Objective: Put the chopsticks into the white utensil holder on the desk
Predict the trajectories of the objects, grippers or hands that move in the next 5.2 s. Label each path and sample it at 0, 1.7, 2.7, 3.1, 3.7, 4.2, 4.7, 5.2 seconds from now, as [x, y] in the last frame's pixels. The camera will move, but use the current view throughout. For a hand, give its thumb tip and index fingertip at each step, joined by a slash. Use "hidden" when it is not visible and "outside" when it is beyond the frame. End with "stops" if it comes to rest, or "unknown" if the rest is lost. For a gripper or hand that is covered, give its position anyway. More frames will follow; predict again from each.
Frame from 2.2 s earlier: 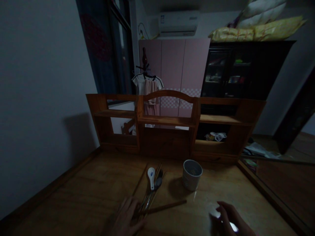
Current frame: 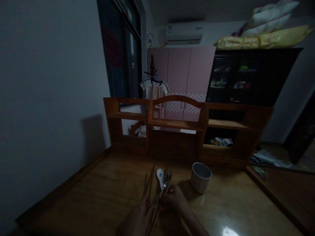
wooden chopsticks: [158, 206] [174, 195] [186, 195] [191, 197] [191, 204] stops
left hand: [149, 209]/[150, 200] [152, 202]/[151, 200] [186, 208]/[189, 203] [187, 219]/[189, 216] [188, 223]/[192, 221] [183, 221]/[187, 214] [152, 198]/[155, 200] [150, 203]/[151, 204]
right hand: [160, 193]/[164, 192] [173, 187]/[174, 191] [190, 198]/[190, 201] [196, 192]/[195, 197] [197, 194]/[194, 192] [198, 192]/[194, 193] [199, 190]/[196, 189] [197, 190]/[194, 190]

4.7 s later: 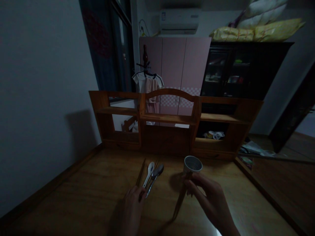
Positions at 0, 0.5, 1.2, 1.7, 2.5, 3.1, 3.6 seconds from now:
wooden chopsticks: [182, 196] [182, 196] [171, 183] [153, 181] [178, 180] [187, 194] [189, 196]
wooden chopstick: hidden [147, 187] [154, 171] [147, 176] [171, 178] [185, 194] [188, 196]
left hand: [144, 193]/[147, 194] [142, 198]/[143, 199] [150, 189]/[151, 189] [144, 192]/[145, 192] [170, 201]/[171, 198] [183, 215]/[186, 213] [185, 217]/[190, 215]
right hand: [188, 183]/[185, 182] [186, 184]/[183, 184] [174, 163]/[179, 172] [157, 161]/[158, 166] [179, 169]/[174, 160] [187, 187]/[182, 185] [189, 189]/[186, 190]

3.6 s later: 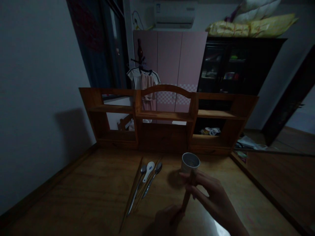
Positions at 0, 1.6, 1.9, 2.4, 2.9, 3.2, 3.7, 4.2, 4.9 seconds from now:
wooden chopstick: [148, 183] hidden [148, 180] [173, 184] [188, 192] [186, 193] [187, 193] [185, 191] [166, 178]
right hand: [187, 187]/[185, 188] [193, 184]/[187, 182] [193, 183]/[188, 183] [192, 183]/[186, 181] [191, 183]/[189, 188] [187, 186]/[184, 187] [188, 188]/[184, 188] [185, 180]/[181, 181] [192, 183]/[187, 183]

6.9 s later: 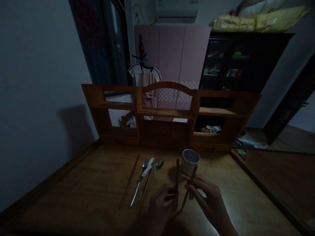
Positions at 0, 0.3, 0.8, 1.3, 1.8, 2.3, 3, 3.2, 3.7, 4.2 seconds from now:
wooden chopsticks: [189, 187] [189, 188] [189, 189] [189, 188] [189, 189] [194, 193] [193, 190] [191, 188] [185, 191] [184, 190]
wooden chopstick: [177, 184] [186, 187] [172, 175] [131, 180] [133, 182] stops
wooden chopstick: [147, 185] [147, 185] [147, 185] [147, 185] [147, 185] [151, 175] [183, 149] [196, 188] [187, 188] [185, 189]
left hand: [178, 195]/[180, 191] [184, 200]/[186, 196] [167, 191]/[169, 187] [126, 189]/[128, 188] [163, 159]/[163, 160] [166, 146]/[163, 146] [176, 125]/[175, 124] [192, 168]/[194, 167] [189, 178]/[190, 173] [190, 179]/[192, 172]
right hand: [188, 187]/[182, 177] [188, 188]/[182, 181] [189, 187]/[182, 179] [189, 186]/[183, 181] [188, 187]/[182, 180] [195, 192]/[193, 201] [193, 189]/[187, 188] [192, 186]/[187, 189] [185, 188]/[179, 188] [185, 190]/[180, 189]

